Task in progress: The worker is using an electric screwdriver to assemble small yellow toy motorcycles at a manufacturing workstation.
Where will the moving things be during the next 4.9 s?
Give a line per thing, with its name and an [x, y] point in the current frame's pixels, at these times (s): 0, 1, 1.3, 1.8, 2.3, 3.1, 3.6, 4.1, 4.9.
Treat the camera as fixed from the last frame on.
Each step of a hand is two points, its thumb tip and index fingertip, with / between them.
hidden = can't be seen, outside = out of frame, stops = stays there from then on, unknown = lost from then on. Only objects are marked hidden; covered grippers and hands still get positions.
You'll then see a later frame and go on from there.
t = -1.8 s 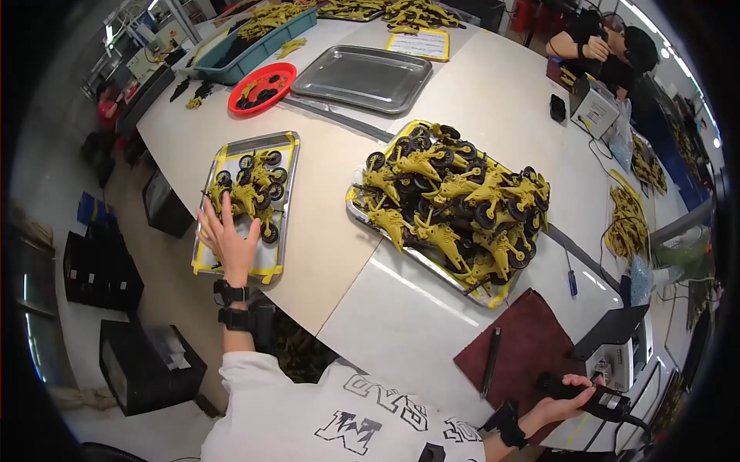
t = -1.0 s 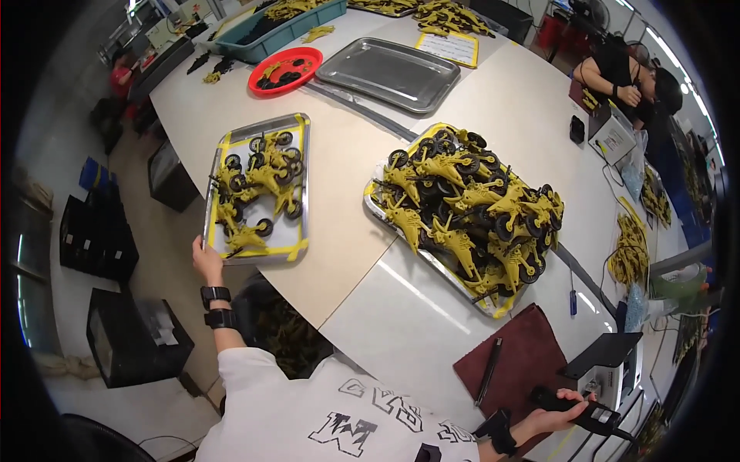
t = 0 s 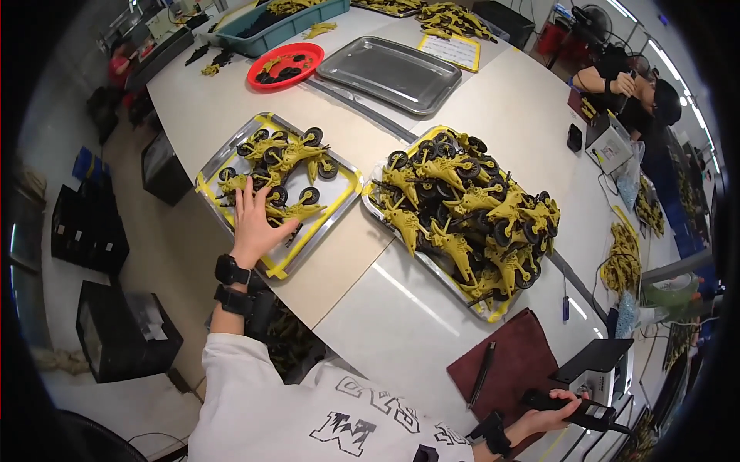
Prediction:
black electric screwdriver: [569, 408] [572, 404] [572, 401] [572, 397] [572, 394] [572, 397] [575, 394] stops
yellow toy motorcycle: [294, 213] [230, 180] [216, 187] hidden hidden hidden hidden hidden hidden
yellow toy motorcycle: [298, 155] [298, 155] [298, 155] [298, 155] [307, 157] [215, 181] [218, 181] [222, 175] [213, 176]
yellow toy motorcycle: hidden [262, 149] [264, 160] [260, 112] [261, 130] stops
left hand: [292, 221]/[268, 187] [242, 183]/[215, 161] [284, 181]/[293, 150] [248, 122]/[263, 101] [309, 165]/[330, 143] [201, 190]/[206, 167] [199, 187]/[205, 162] [213, 177]/[208, 163] [288, 188]/[292, 159]
right hand: [580, 398]/[585, 389] [582, 393]/[589, 384] [582, 389]/[588, 382] [581, 383]/[590, 377] stops

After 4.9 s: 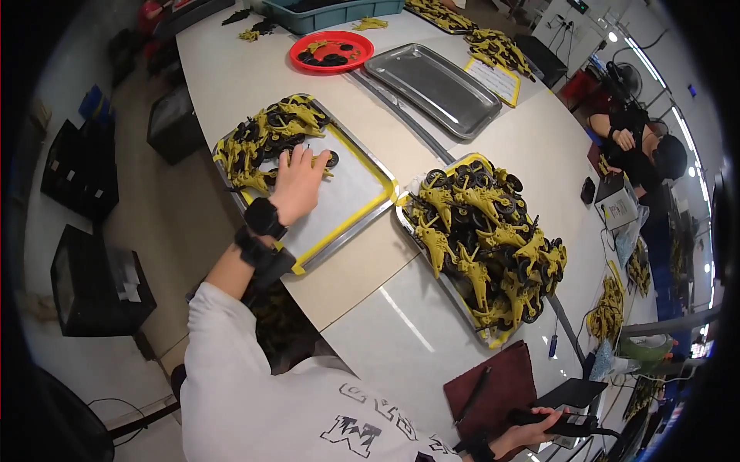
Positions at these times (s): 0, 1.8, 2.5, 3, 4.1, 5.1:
yellow toy motorcycle: [303, 169] [259, 192] [237, 147] [242, 146] [248, 139] hidden
left hand: [314, 181]/[327, 152] [261, 206]/[268, 189] [220, 159]/[222, 142] [235, 148]/[224, 134] [237, 143]/[209, 129] [491, 176]/[496, 168]

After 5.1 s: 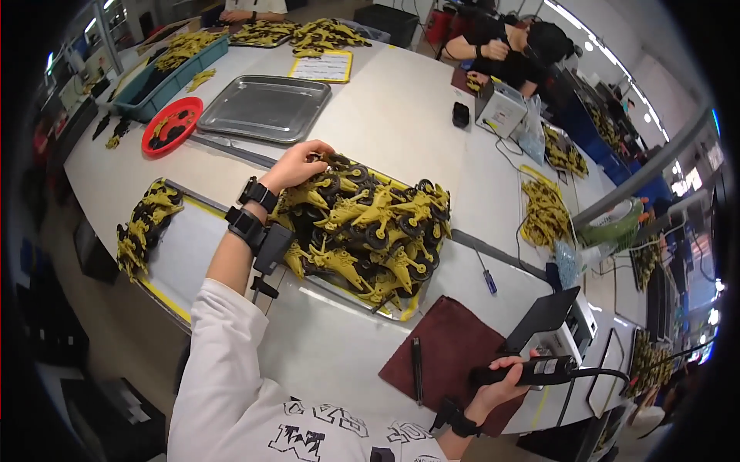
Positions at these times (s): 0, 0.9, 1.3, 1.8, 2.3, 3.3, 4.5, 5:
black electric screwdriver: [526, 372] [528, 372] [529, 375] [531, 371] [589, 397] [574, 381] [484, 399] [584, 381]
yellow toy motorcycle: [324, 165] [327, 115] [366, 184] [440, 349] stops
left hand: [325, 161]/[329, 151] [311, 101]/[312, 93] [340, 176]/[341, 175] [454, 331]/[459, 325] [417, 373]/[453, 343] [417, 385]/[447, 346] [416, 376]/[442, 355] [416, 377]/[443, 354]
right hand: [522, 361]/[533, 347] [526, 365]/[535, 349] [528, 368]/[535, 353] [527, 365]/[534, 350] [604, 397]/[613, 375] [586, 377]/[588, 362] [440, 400]/[471, 377] [599, 371]/[604, 362]

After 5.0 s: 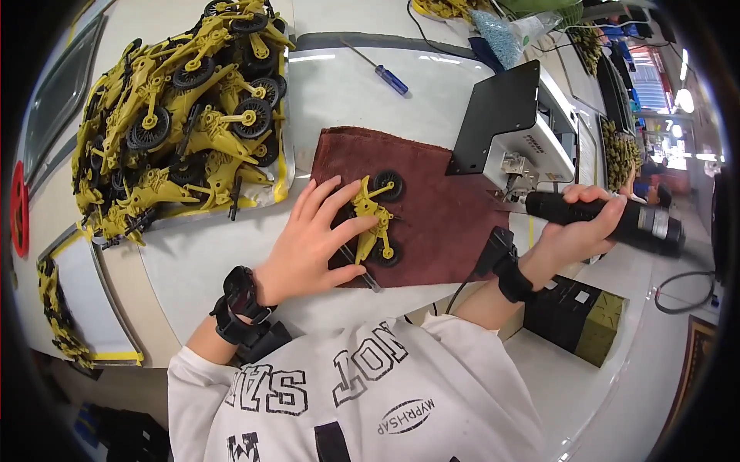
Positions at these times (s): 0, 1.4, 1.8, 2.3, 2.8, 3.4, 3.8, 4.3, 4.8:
black electric screwdriver: [601, 218] [604, 257] [585, 248] [503, 252] [486, 234] [598, 209] [543, 189] [499, 163] [544, 220]
left hand: [357, 267]/[374, 221] [359, 267]/[375, 232] [360, 267]/[374, 232] [360, 269]/[375, 234] [355, 265]/[373, 231] [359, 267]/[371, 230] [360, 267]/[373, 231] [361, 268]/[375, 232] [362, 272]/[373, 238]
right hand: [624, 208]/[620, 187] [637, 293]/[633, 218] [617, 302]/[604, 197] [534, 331]/[512, 173] [497, 328]/[472, 175] [637, 250]/[609, 175] [592, 263]/[546, 124] [525, 223]/[469, 112] [567, 301]/[533, 139]

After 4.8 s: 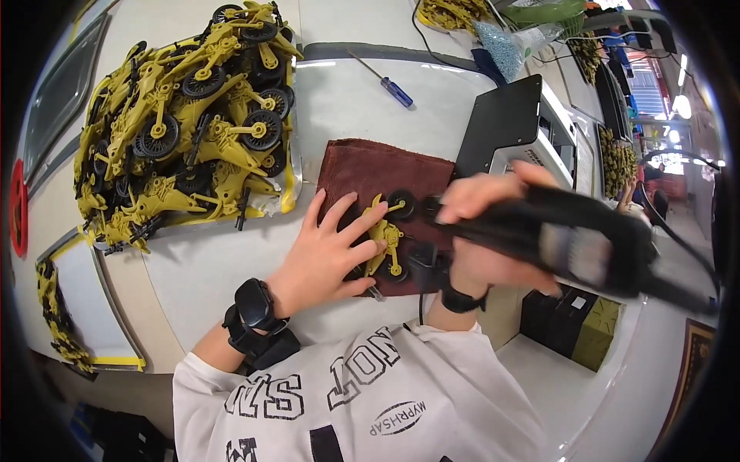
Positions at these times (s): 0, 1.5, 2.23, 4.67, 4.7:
black electric screwdriver: [546, 234] [535, 311] [498, 304] [539, 310] [540, 309]
yellow toy motorcycle: [384, 236] [374, 227] [375, 230] [94, 359] [94, 359]
yellow toy motorcycle: hidden hidden hidden [182, 304] [278, 284]
left hand: [366, 281]/[377, 248] [364, 274]/[387, 230] [364, 275]/[390, 215] [190, 314]/[168, 281] [247, 311]/[241, 289]
right hand: [566, 310]/[536, 157] [558, 369]/[557, 267] [489, 355]/[486, 258] [576, 325]/[575, 285] [577, 323]/[575, 282]

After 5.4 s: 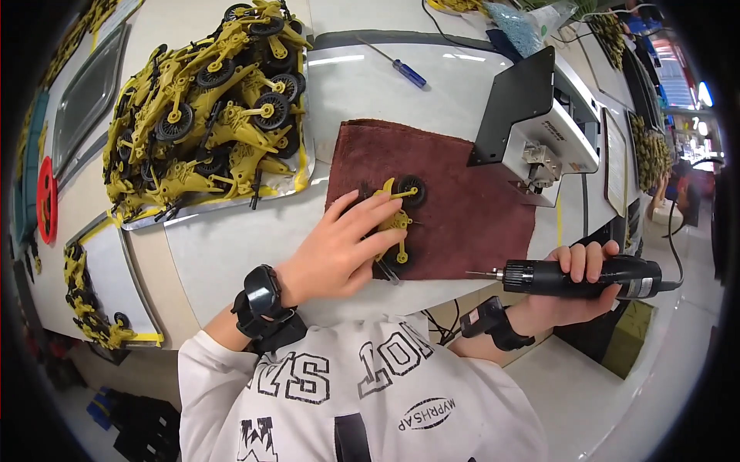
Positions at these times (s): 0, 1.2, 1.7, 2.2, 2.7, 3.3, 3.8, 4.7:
black electric screwdriver: [582, 277] [549, 279] [524, 222] [612, 261] [598, 237] [567, 243] [525, 250] [545, 299]
yellow toy motorcycle: [391, 224] [389, 211] [391, 210] [395, 212] [395, 211] [383, 207] stops
left hand: [364, 258]/[397, 236] [379, 263]/[396, 216] [380, 263]/[396, 226] [380, 260]/[393, 226] [380, 260]/[394, 225] [404, 300]/[410, 268] [397, 289]/[391, 276] [377, 272]/[367, 274]
right hand: [617, 289]/[616, 246] [538, 299]/[586, 210] [469, 208]/[515, 171] [633, 247]/[645, 206] [607, 208]/[616, 193] unknown

